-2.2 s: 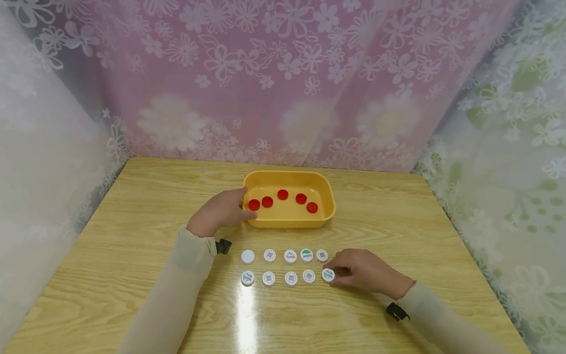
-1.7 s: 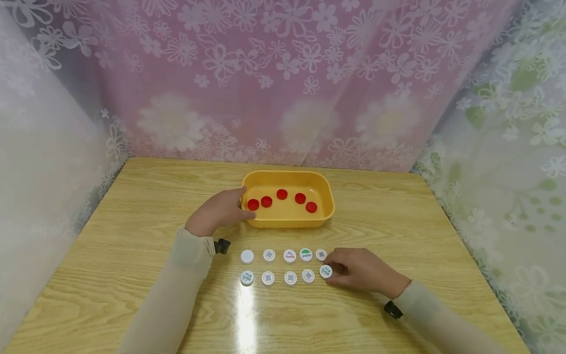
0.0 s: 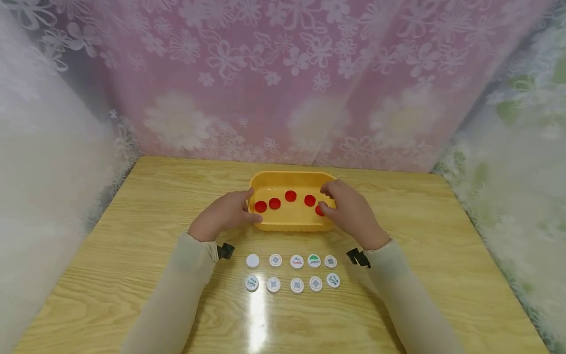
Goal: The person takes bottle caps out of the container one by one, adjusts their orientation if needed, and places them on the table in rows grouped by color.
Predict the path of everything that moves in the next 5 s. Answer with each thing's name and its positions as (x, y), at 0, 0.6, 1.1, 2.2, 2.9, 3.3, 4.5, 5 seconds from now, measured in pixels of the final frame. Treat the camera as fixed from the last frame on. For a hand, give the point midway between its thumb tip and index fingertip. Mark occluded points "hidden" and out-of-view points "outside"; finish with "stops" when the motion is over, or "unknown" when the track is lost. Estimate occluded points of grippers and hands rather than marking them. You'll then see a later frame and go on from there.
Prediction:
red bottle cap: (319, 209) (320, 208) (321, 202) (248, 317) (249, 310) (250, 307) stops
right hand: (326, 200) (326, 206) (327, 204) (254, 313) (257, 315) (271, 334) (310, 196) (316, 199)

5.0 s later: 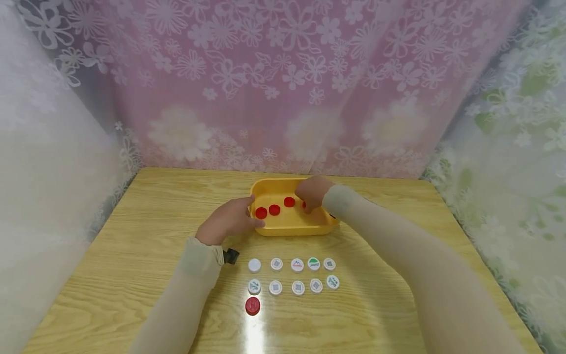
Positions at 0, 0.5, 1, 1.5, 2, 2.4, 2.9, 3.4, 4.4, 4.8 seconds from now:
red bottle cap: (304, 205) (306, 206) (300, 201) (284, 236) (272, 292) (272, 312) (267, 310) (270, 313) (271, 306) (271, 306)
right hand: (313, 204) (316, 205) (308, 202) (288, 239) (278, 294) (277, 309) (273, 311) (281, 315) (270, 272) (288, 184)

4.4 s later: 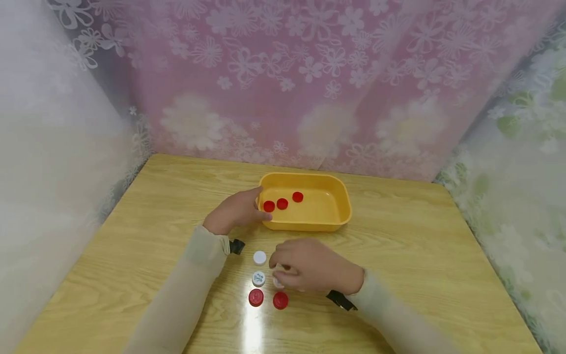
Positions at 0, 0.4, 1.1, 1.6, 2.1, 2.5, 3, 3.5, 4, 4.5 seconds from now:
red bottle cap: (298, 197) (298, 197) (298, 198) (294, 198) (293, 199) (292, 200) (292, 202) (292, 203) (324, 278) (307, 302)
right hand: (281, 267) (301, 179) (305, 198) (301, 198) unknown

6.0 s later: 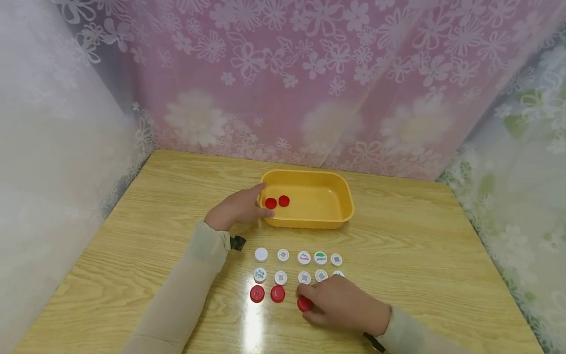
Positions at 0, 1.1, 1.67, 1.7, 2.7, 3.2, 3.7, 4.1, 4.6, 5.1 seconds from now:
right hand: (310, 307) (318, 309) (292, 310) (292, 310) (309, 250) (293, 205) stops

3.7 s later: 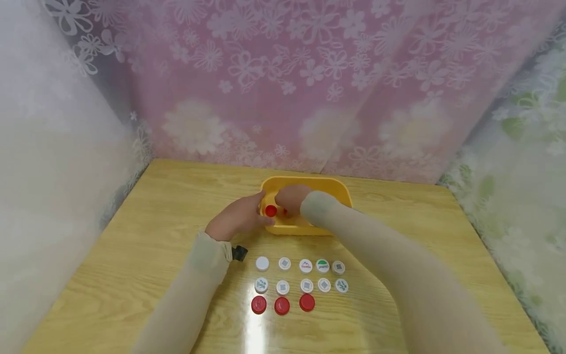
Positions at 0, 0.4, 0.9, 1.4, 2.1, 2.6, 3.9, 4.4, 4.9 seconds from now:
red bottle cap: (285, 211) (285, 211) (285, 212) (287, 204) (334, 307) (336, 311) (329, 303) stops
right hand: (291, 212) (291, 212) (293, 212) (294, 211) (337, 311) (338, 314) (340, 311) (325, 267) (300, 209)

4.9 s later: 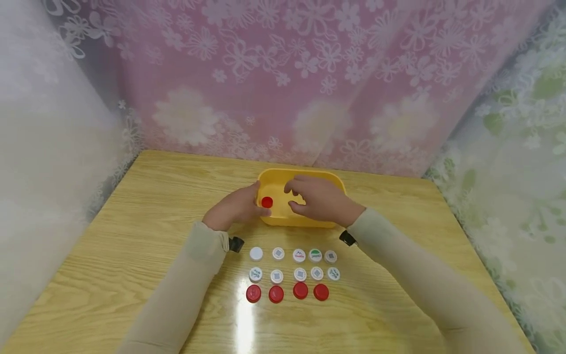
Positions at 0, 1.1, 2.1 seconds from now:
red bottle cap: (267, 203) (263, 201) (349, 268)
right hand: (294, 201) (271, 201) (342, 264)

